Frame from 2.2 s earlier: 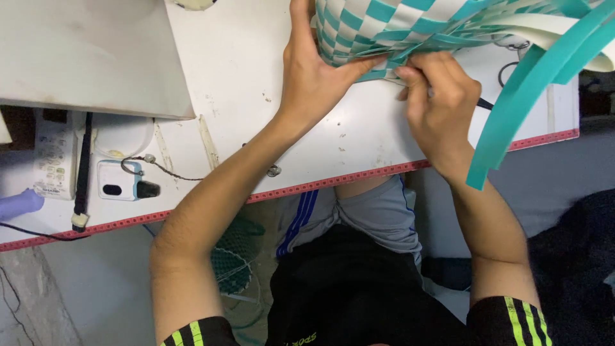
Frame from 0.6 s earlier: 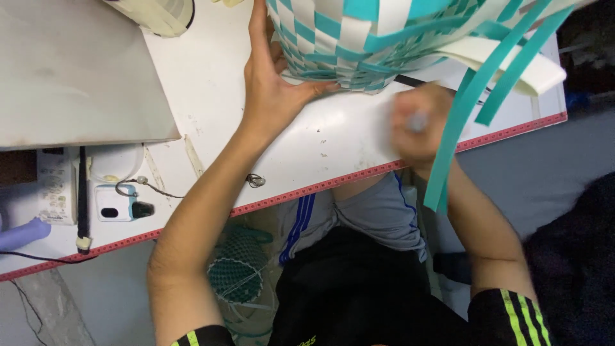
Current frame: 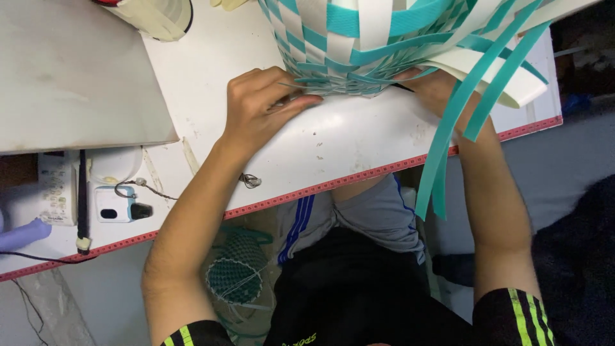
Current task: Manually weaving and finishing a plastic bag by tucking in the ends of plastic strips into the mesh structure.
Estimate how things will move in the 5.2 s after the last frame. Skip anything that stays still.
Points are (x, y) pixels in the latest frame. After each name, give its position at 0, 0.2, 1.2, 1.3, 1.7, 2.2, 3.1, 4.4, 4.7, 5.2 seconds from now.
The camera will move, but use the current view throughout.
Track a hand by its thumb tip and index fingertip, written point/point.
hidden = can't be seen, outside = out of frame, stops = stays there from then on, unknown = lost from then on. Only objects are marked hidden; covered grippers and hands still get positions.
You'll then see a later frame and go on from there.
teal and white woven plastic bag: (360, 40) (362, 42) (361, 45) (359, 44) (355, 47) (355, 53) (380, 55) (342, 55) (349, 54) (347, 53)
left hand: (323, 98)/(303, 94) (323, 93)/(309, 94) (321, 97)/(314, 97) (319, 96)/(313, 97) (312, 89)/(306, 95) (324, 105)/(320, 108) (335, 121)/(317, 97) (338, 79)/(283, 27) (337, 74)/(274, 22) (333, 71)/(275, 22)
right hand: (399, 69)/(415, 70) (430, 58)/(400, 66) (421, 52)/(400, 35) (400, 54)/(400, 39) (409, 68)/(418, 19) (423, 73)/(459, 5) (356, 126)/(362, 119) (344, 113)/(354, 119) (349, 103)/(356, 117) (352, 98)/(353, 111)

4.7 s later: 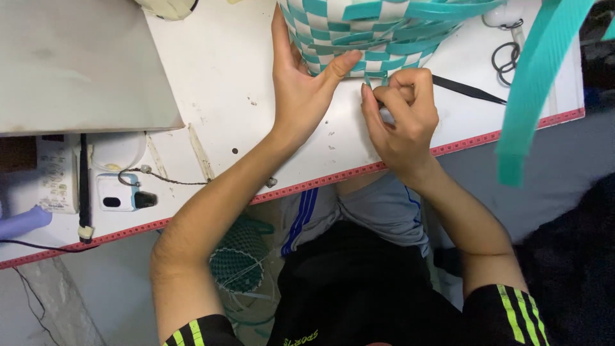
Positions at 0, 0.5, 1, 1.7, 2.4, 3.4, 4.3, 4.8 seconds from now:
teal and white woven plastic bag: (370, 31) (369, 30) (373, 28) (379, 26) (379, 26) (378, 25) (387, 23) (393, 24)
left hand: (357, 54)/outside (352, 50)/outside (349, 46)/outside (351, 53)/outside (350, 46)/outside (347, 43)/outside (348, 88)/(313, 80) (351, 75)/(336, 86)
right hand: (367, 85)/(374, 100) (371, 80)/(372, 94) (370, 68)/(377, 85) (354, 85)/(384, 90) (386, 73)/(380, 78) (374, 68)/(385, 64) (410, 70)/(451, 31) (463, 26)/(432, 9)

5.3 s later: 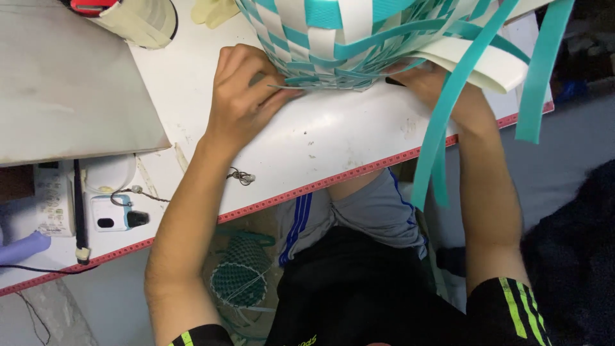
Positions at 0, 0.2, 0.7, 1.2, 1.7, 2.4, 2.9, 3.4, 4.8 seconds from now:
teal and white woven plastic bag: (346, 38) (347, 39) (345, 44) (334, 46) (340, 48) (326, 44) (322, 43) (322, 42) (334, 42)
left hand: (304, 91)/(278, 88) (291, 92)/(226, 8) (327, 98)/outside (313, 80)/(245, 16) (312, 83)/(245, 22) (308, 78)/(257, 33) (307, 78)/(252, 29) (309, 80)/(252, 28) (310, 97)/(241, 11)
right hand: (392, 52)/(365, 45) (396, 54)/(377, 33) (390, 72)/(388, 34) (364, 95)/(366, 56) (357, 110)/(360, 67) (352, 109)/(355, 51) (357, 101)/(352, 66) (352, 96)/(357, 61) (368, 89)/(378, 45)

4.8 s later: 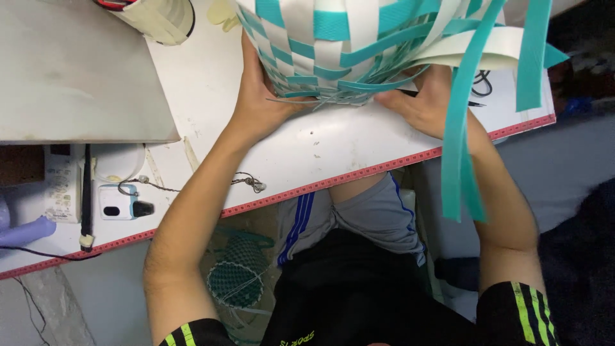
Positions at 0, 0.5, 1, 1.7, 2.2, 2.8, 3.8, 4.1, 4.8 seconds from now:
teal and white woven plastic bag: (346, 46) (346, 43) (332, 47) (328, 46) (343, 47) (334, 47) (333, 48) (332, 46) (337, 45)
left hand: (320, 98)/(258, 12) (305, 82)/(250, 5) (291, 77)/(249, 6) (289, 68)/(246, 5) (310, 84)/(285, 77) (346, 85)/(343, 78) (345, 85)/(342, 80) (343, 87)/(340, 83) (343, 94)/(347, 82)
right hand: (376, 92)/(388, 51) (348, 101)/(360, 89) (371, 131)/(382, 124) (380, 131)/(378, 120) (370, 122)/(376, 108) (377, 100)/(386, 95) (379, 96)/(382, 113) (379, 101)/(377, 121) (363, 93)/(370, 121)

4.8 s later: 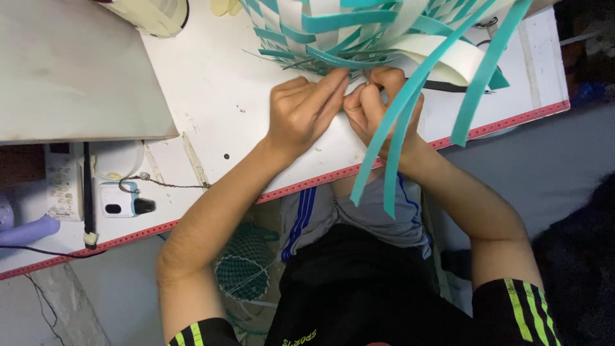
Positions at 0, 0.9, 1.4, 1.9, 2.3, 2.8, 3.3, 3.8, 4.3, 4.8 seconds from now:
teal and white woven plastic bag: (336, 31) (349, 23) (348, 28) (344, 27) (335, 28) (333, 29) (309, 32) (332, 28) (330, 27) (339, 28)
left hand: (343, 83)/(348, 70) (374, 67)/(375, 60) (364, 79)/(367, 67) (361, 77)/(365, 78) (356, 76)/(362, 74) (341, 75)/(351, 64) (287, 83)/(290, 83) (302, 88)/(267, 99) (343, 81)/(343, 67) (347, 75)/(350, 70)
right hand: (365, 82)/(372, 111) (373, 97)/(378, 100) (388, 82)/(388, 88) (395, 78)/(402, 91) (422, 68)/(393, 69) (417, 61)/(412, 84) (387, 55)/(388, 70) (359, 86)/(381, 110) (355, 107)/(368, 110) (360, 120)/(372, 115)

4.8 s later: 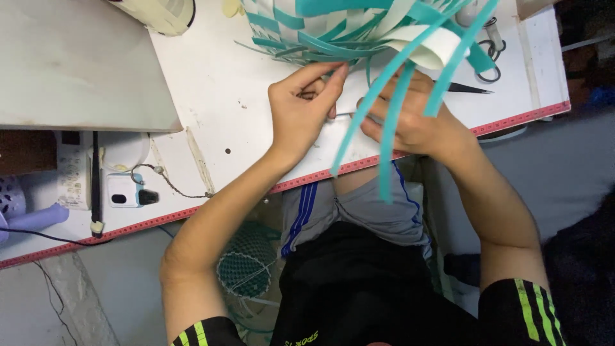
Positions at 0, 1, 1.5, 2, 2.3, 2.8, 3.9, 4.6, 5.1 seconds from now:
teal and white woven plastic bag: (336, 27) (349, 33) (325, 31) (336, 28) (336, 30) (332, 26) outside outside outside
left hand: (344, 73)/(346, 68) (332, 82)/(327, 90) (321, 83)/(324, 81) (310, 75)/(314, 75) (301, 72)/(302, 79) (293, 78)/(297, 72) (253, 61)/(254, 73) (274, 107)/(267, 114) (248, 66)/(242, 66)
right hand: (356, 117)/(369, 113) (370, 77)/(373, 73) (368, 81)/(374, 95) (351, 70)/(353, 64) (344, 71)/(350, 67) (330, 80)/(344, 84) (284, 44)/(283, 46) (286, 101)/(284, 94) (250, 64)/(236, 38)

